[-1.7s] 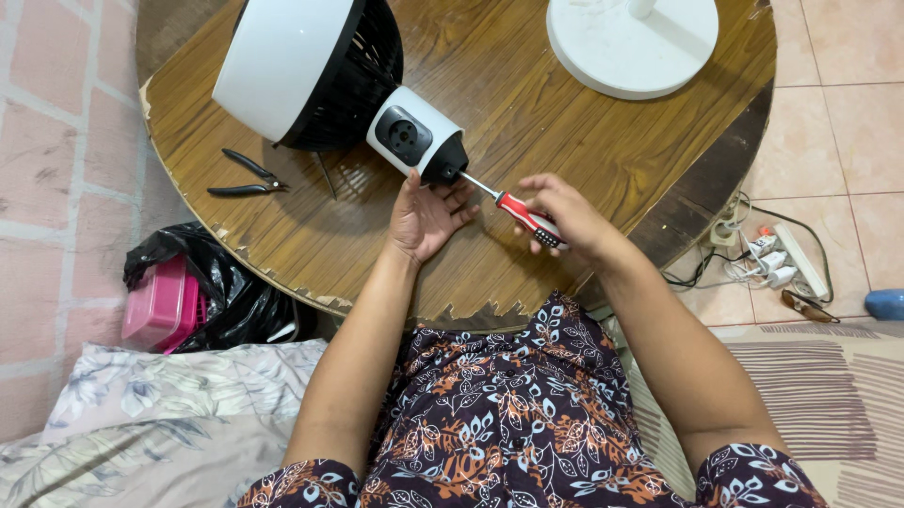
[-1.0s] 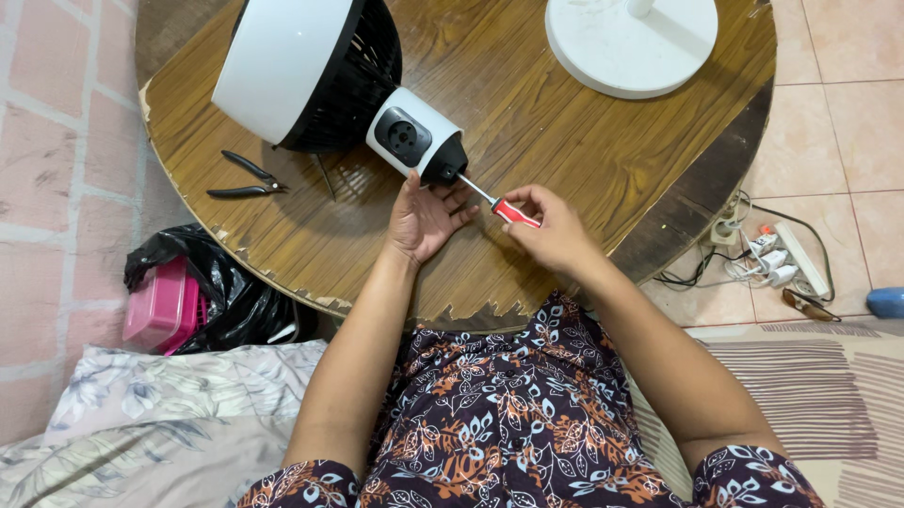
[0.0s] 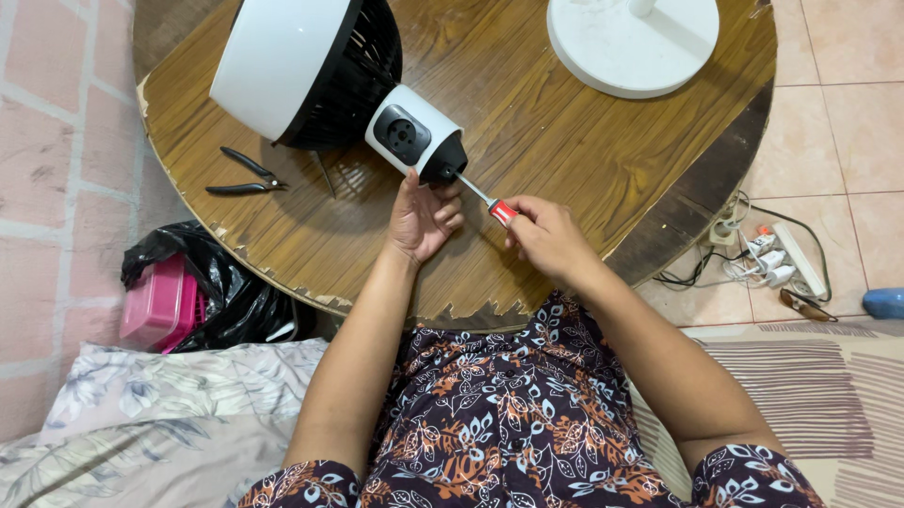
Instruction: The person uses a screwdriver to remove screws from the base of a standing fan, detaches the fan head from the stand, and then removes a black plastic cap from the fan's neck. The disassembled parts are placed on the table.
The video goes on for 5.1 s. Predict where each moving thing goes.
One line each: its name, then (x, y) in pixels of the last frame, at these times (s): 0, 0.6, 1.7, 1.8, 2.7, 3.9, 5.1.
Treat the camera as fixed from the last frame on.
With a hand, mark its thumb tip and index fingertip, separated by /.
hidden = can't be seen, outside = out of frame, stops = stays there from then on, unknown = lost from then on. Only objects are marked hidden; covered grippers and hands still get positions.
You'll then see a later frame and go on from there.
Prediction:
left hand: (406, 169)/(447, 176) (406, 173)/(436, 186) stops
right hand: (510, 216)/(496, 212) (518, 213)/(500, 206) (513, 226)/(499, 199) (512, 233)/(503, 193) (503, 233)/(499, 194) (514, 220)/(492, 213) (497, 235)/(500, 198)

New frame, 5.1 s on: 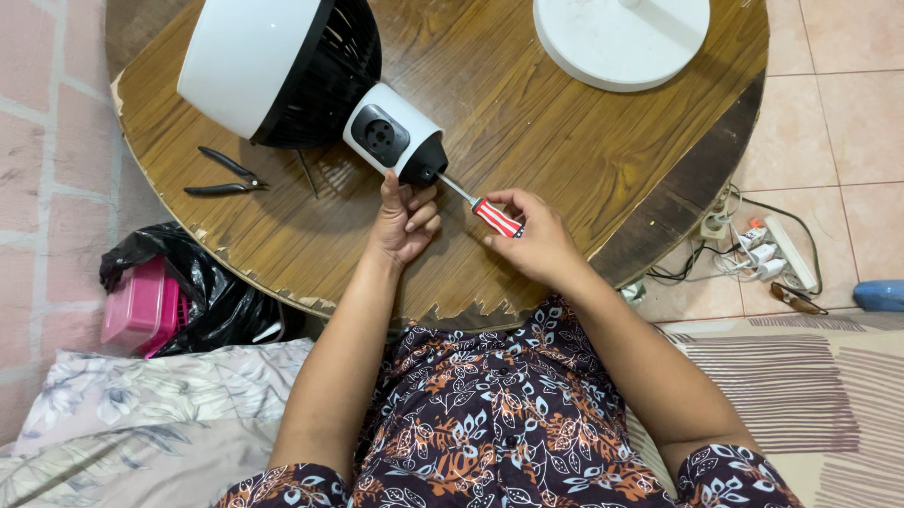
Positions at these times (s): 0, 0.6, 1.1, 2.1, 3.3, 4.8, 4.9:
right hand: (488, 234)/(490, 197) (498, 237)/(495, 199) (501, 219)/(489, 205) (503, 233)/(494, 200) (502, 223)/(482, 210) (498, 219)/(479, 211) (495, 230)/(485, 206)

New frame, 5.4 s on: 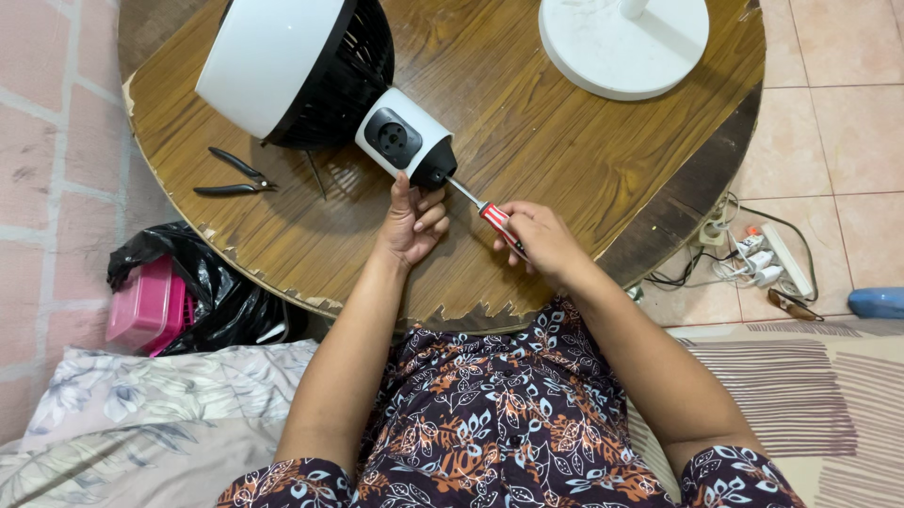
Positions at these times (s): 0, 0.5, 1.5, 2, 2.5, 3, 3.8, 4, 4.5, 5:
right hand: (509, 219)/(490, 219) (493, 234)/(493, 203) (500, 222)/(499, 212) (497, 230)/(503, 212) (505, 222)/(498, 213) (505, 220)/(500, 214) (510, 215)/(496, 216) (502, 226)/(497, 209) (508, 217)/(496, 215) (497, 231)/(502, 203)

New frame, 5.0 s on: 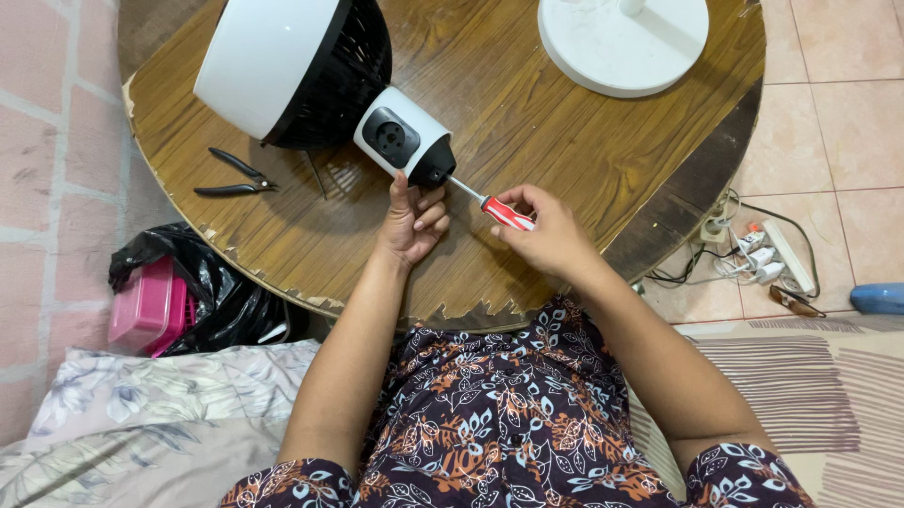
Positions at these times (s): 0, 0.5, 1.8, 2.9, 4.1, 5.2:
red and white flag-pattern screwdriver: (497, 210) (496, 209) (495, 210) (498, 214) (531, 223) (539, 224)
left hand: (392, 175)/(430, 187) (391, 174)/(428, 188) (392, 173)/(430, 186) (392, 177)/(434, 181) (396, 174)/(451, 169) (402, 173)/(449, 178)
right hand: (498, 229)/(502, 202) (507, 232)/(502, 198) (506, 234)/(502, 202) (499, 239)/(503, 207) (540, 240)/(531, 216) (552, 236)/(540, 214)

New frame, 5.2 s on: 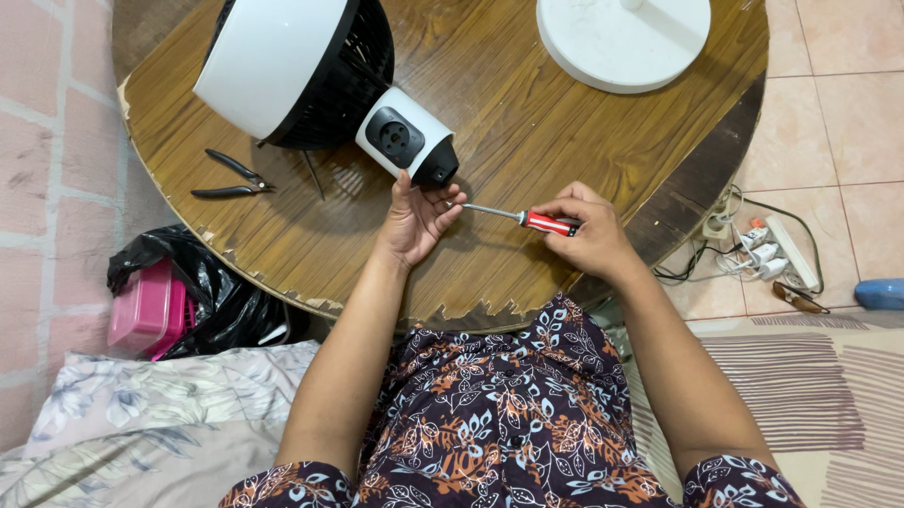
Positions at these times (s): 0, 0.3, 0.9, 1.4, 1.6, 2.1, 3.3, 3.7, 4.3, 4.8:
red and white flag-pattern screwdriver: (537, 222) (542, 216) (562, 176) stops
white and black fan head: (315, 76) (316, 75) (320, 72) (322, 68) (326, 67) (338, 65) (332, 67) (335, 67) stops
left hand: (398, 172)/(446, 176) (398, 172)/(444, 178) (401, 170)/(442, 176) (402, 170)/(439, 178) (412, 168)/(438, 183) (421, 169)/(434, 187) (413, 170)/(435, 185) (415, 171)/(436, 186) stops
right hand: (550, 233)/(538, 212) (556, 230)/(545, 207) (559, 191)/(568, 172) (491, 178)/(501, 150) (456, 182)/(465, 146) (452, 171)/(469, 152) (452, 182)/(466, 151) (461, 174)/(469, 152) (455, 181)/(471, 153) (461, 182)/(470, 156)

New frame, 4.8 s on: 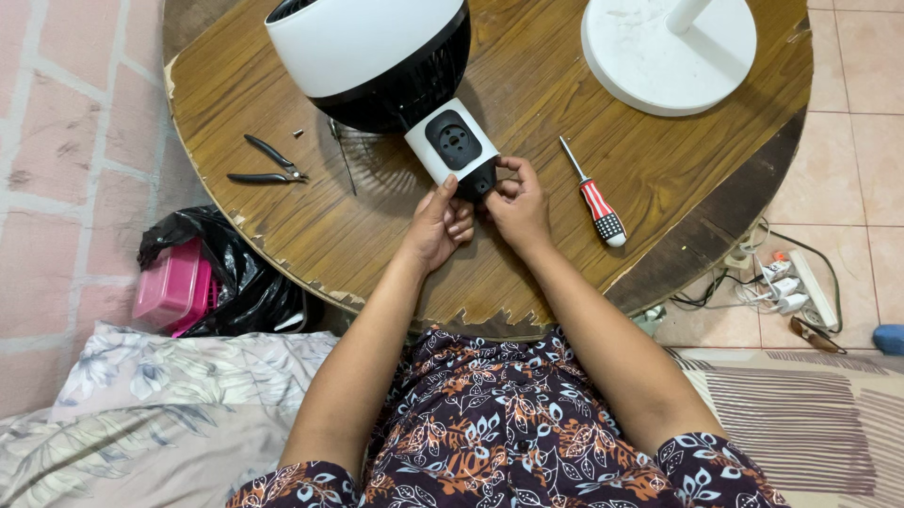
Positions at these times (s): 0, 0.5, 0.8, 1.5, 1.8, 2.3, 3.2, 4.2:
small metal fastener: hidden (486, 196) (485, 196) (505, 200) (530, 203) (529, 211) (507, 210) (496, 209)
left hand: (449, 176)/(460, 190) (456, 176)/(461, 181) (453, 179)/(443, 168) (459, 236)/(473, 212) (495, 228)/(499, 207) (515, 209)/(511, 210) (504, 205)/(511, 201) (492, 216)/(494, 208)
right hand: (487, 189)/(497, 164) (495, 189)/(495, 165) (490, 189)/(491, 168) (514, 202)/(512, 189) (538, 207)/(539, 193) (538, 216)/(537, 207) (517, 216)/(517, 208) (505, 209)/(502, 207)

